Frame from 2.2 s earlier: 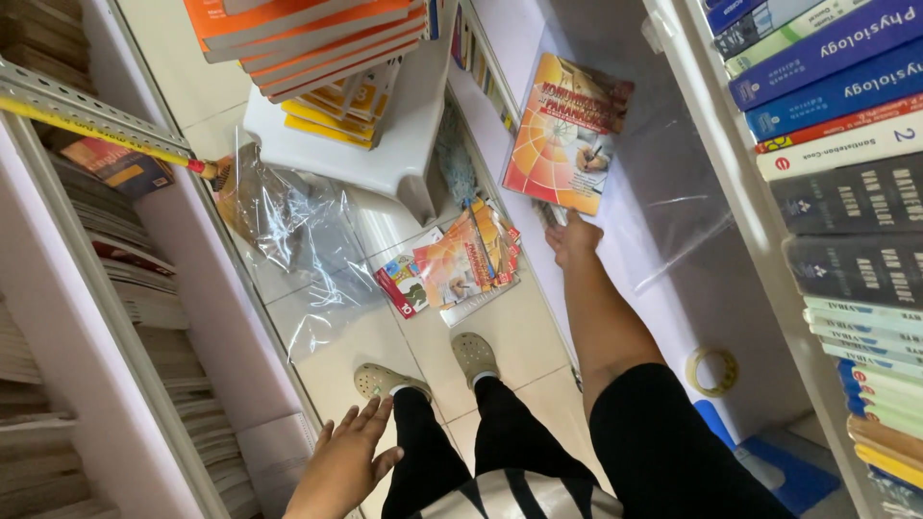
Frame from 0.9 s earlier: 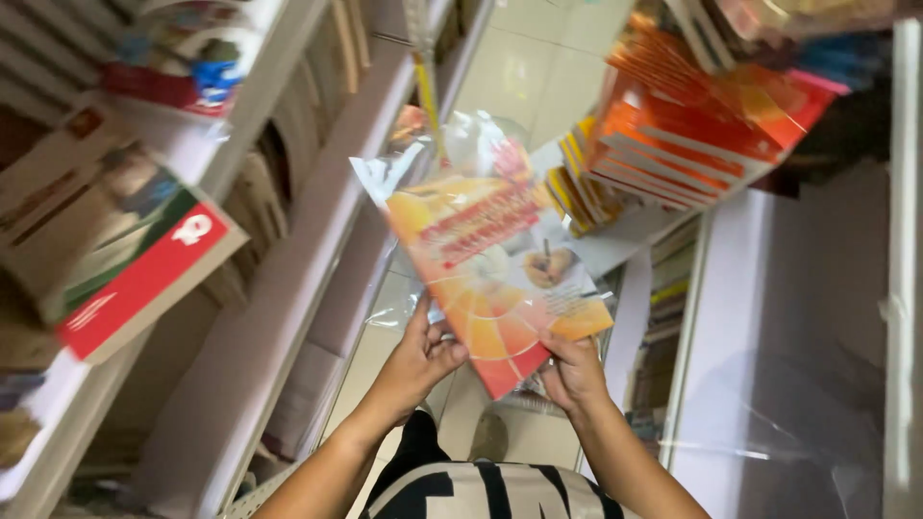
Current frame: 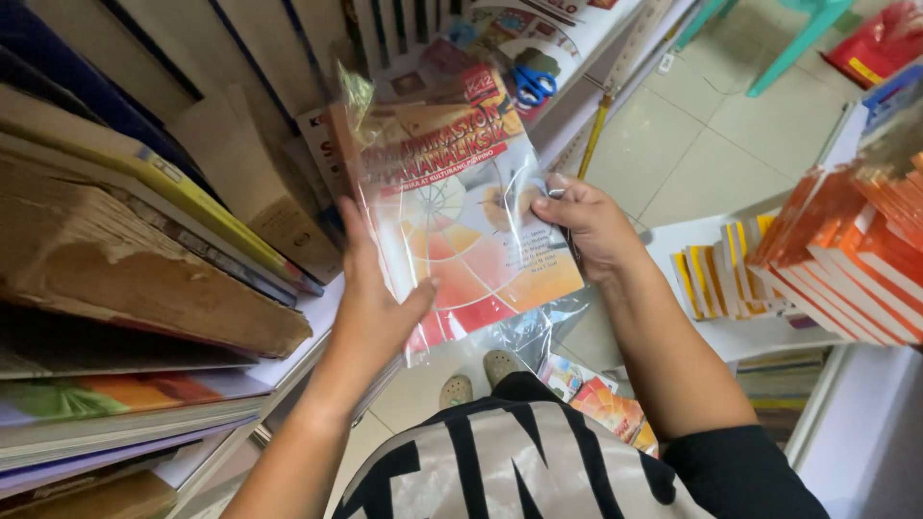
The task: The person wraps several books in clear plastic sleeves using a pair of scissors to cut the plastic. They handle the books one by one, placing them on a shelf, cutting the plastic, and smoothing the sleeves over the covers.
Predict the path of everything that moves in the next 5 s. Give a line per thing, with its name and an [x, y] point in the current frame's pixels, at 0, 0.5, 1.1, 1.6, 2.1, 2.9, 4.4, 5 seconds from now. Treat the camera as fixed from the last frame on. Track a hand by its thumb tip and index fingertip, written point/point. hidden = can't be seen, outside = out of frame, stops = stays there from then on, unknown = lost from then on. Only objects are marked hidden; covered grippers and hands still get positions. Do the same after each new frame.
orange Komunikasyon textbook: [459, 209] [425, 179] [443, 175] [437, 170] [438, 168] [441, 182] [431, 173] [428, 172]
clear plastic sleeve: [454, 209] [435, 187] [447, 179] [442, 174] [443, 175] [447, 194] [454, 206] [452, 206]
left hand: [430, 282]/[352, 202] [482, 297]/[433, 209] [482, 282]/[484, 245] [483, 276]/[485, 247] [484, 301]/[489, 265] [470, 262]/[460, 199] [492, 269]/[474, 196] [498, 252]/[476, 185]
right hand: [535, 202]/[515, 182] [510, 161]/[527, 136] [561, 224]/[535, 163] [537, 254]/[517, 190] [526, 261]/[517, 188] [525, 272]/[522, 206] [521, 195]/[532, 193] [524, 193]/[537, 191]

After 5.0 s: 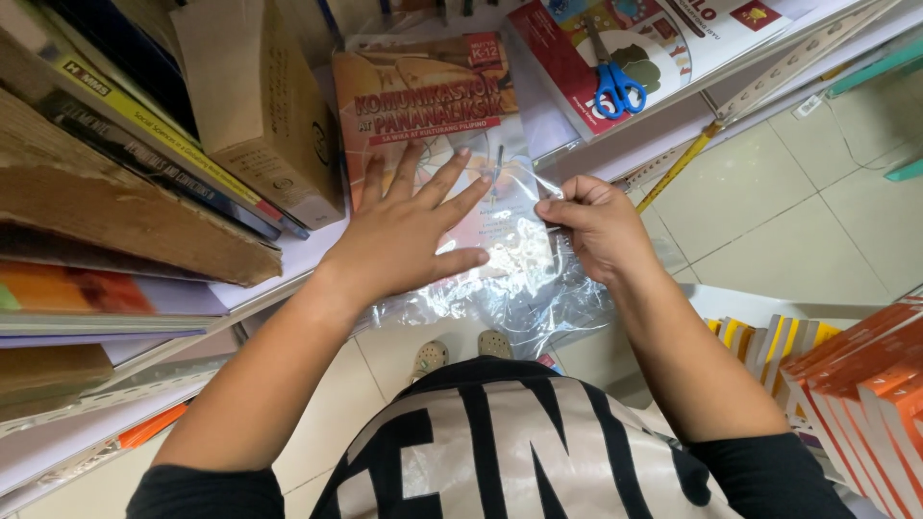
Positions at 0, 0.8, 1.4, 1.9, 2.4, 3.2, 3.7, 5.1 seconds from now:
orange Komunikasyon textbook: [436, 151] [427, 148] [438, 170] [435, 169] [418, 166] [420, 164] [421, 163] [421, 156]
clear plastic sleeve: [456, 195] [449, 182] [448, 192] [442, 191] [427, 188] [433, 192] [438, 189] [436, 173]
left hand: [486, 264]/[488, 181] [537, 216]/[542, 149] [435, 129]/[400, 76] [433, 142]/[397, 83] [366, 236]/[329, 188] [412, 270]/[379, 185] [442, 231]/[426, 170] [469, 250]/[427, 161]
right hand: [544, 202]/[558, 205] [553, 193]/[557, 191] [551, 197]/[554, 180] [530, 192]/[529, 180] [527, 190]/[522, 177] [534, 182]/[528, 171] [544, 177]/[532, 175] [602, 118]/[519, 133]

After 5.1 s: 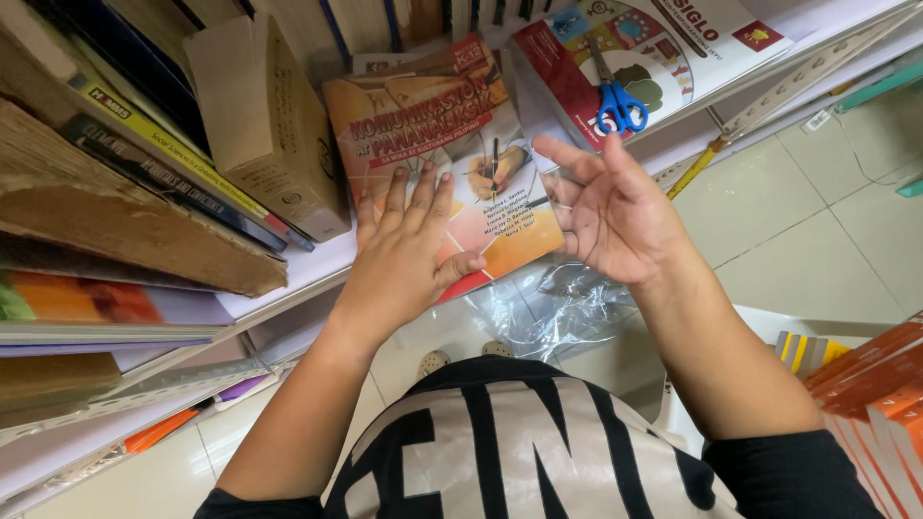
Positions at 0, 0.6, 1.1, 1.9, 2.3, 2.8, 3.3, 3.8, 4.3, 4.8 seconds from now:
orange Komunikasyon textbook: [440, 170] [433, 163] [450, 165] [448, 174] [447, 170] [537, 99] [848, 79] [889, 17] [863, 13] [863, 13]
clear plastic sleeve: [454, 187] [454, 178] [447, 186] [429, 195] [434, 197] [452, 228] [483, 228] [511, 218] [504, 228] [498, 232]
left hand: [485, 263]/[445, 175] [482, 314]/[450, 165] [457, 296]/[474, 194] [382, 239]/[430, 201] [396, 248]/[433, 196] [450, 253]/[473, 226] [477, 251]/[504, 214] [475, 247]/[501, 211] [471, 248]/[494, 211] [466, 243]/[489, 199]
right hand: [618, 134]/[536, 149] [540, 184]/[508, 137] [571, 197]/[542, 140] [533, 202]/[536, 180] [514, 161]/[507, 170] [606, 127]/[610, 89] [913, 151]/outside [916, 64]/[919, 52] [861, 103]/[828, 120] [577, 218]/[556, 212]

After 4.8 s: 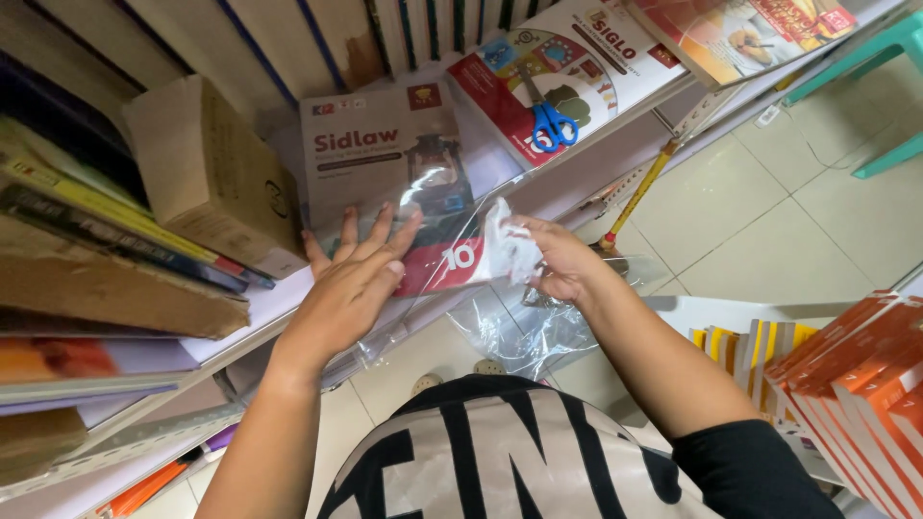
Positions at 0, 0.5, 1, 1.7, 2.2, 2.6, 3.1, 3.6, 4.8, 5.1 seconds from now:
clear plastic sleeve: [433, 252] [403, 236] [404, 235] [396, 202] [424, 215] [419, 221] [472, 235] [452, 241] [435, 250] [438, 243]
Sidlaw 10 textbook: [392, 187] [392, 187] [502, 123] hidden hidden [525, 213] [459, 211] [452, 216] [441, 233] [439, 226]
left hand: [394, 267]/[415, 222] [393, 272]/[402, 218] [439, 307]/[406, 211] [299, 222]/[307, 176] [325, 229]/[343, 210] [346, 261]/[359, 240] [436, 346]/[446, 325] [418, 238]/[365, 160] [394, 200]/[326, 130] [436, 233]/[400, 179]
right hand: [512, 230]/[493, 226] [445, 212]/[438, 201] [592, 169]/[570, 123] unknown

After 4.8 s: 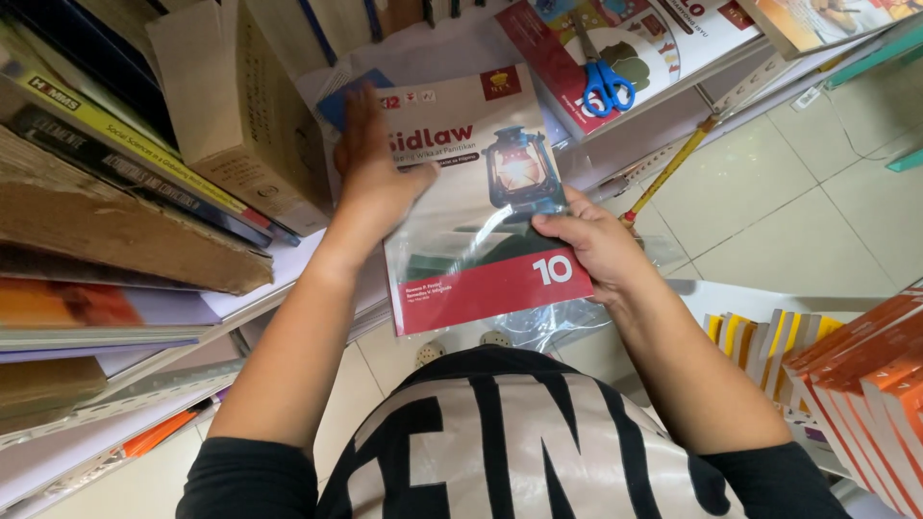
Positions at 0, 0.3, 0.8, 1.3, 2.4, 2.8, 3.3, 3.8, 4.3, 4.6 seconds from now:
clear plastic sleeve: [469, 216] [472, 209] [464, 199] [466, 195] [467, 195] [468, 190] [468, 193] [459, 199] [452, 199] [450, 203]
Sidlaw 10 textbook: [473, 199] [472, 191] [459, 173] [462, 169] [463, 170] [461, 170] [460, 169] [453, 173] [443, 176] [435, 177]
left hand: [429, 160]/[362, 78] [471, 198]/[437, 138] [485, 204]/[442, 135] [493, 219]/[446, 131] [377, 185]/[384, 165] [394, 188]/[370, 163] [386, 185]/[390, 174] [397, 184]/[350, 140] [410, 205]/[352, 121] [471, 249]/[429, 140]
right hand: [538, 223]/[524, 188] [540, 204]/[524, 175] [525, 193]/[516, 156] [526, 189]/[525, 159] [535, 178]/[532, 144] [536, 177]/[536, 138] [544, 180]/[540, 143] [544, 179]/[533, 148] [543, 190]/[538, 163] [539, 205]/[535, 175]

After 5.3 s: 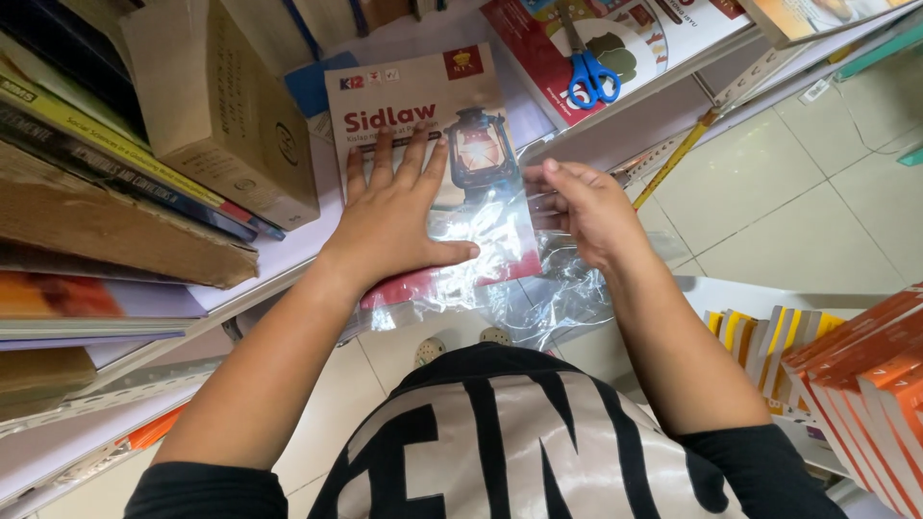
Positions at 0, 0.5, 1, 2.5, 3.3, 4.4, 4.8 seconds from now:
left hand: [473, 259]/[436, 142] [474, 260]/[438, 143] [476, 260]/[439, 143] [492, 207]/[497, 125] [501, 230]/[500, 127] stops
right hand: [547, 171]/[531, 176] [568, 171]/[528, 181] [534, 199]/[526, 178] [530, 185]/[527, 181] [537, 186]/[533, 184] [549, 217]/[545, 215] [550, 205]/[543, 195]

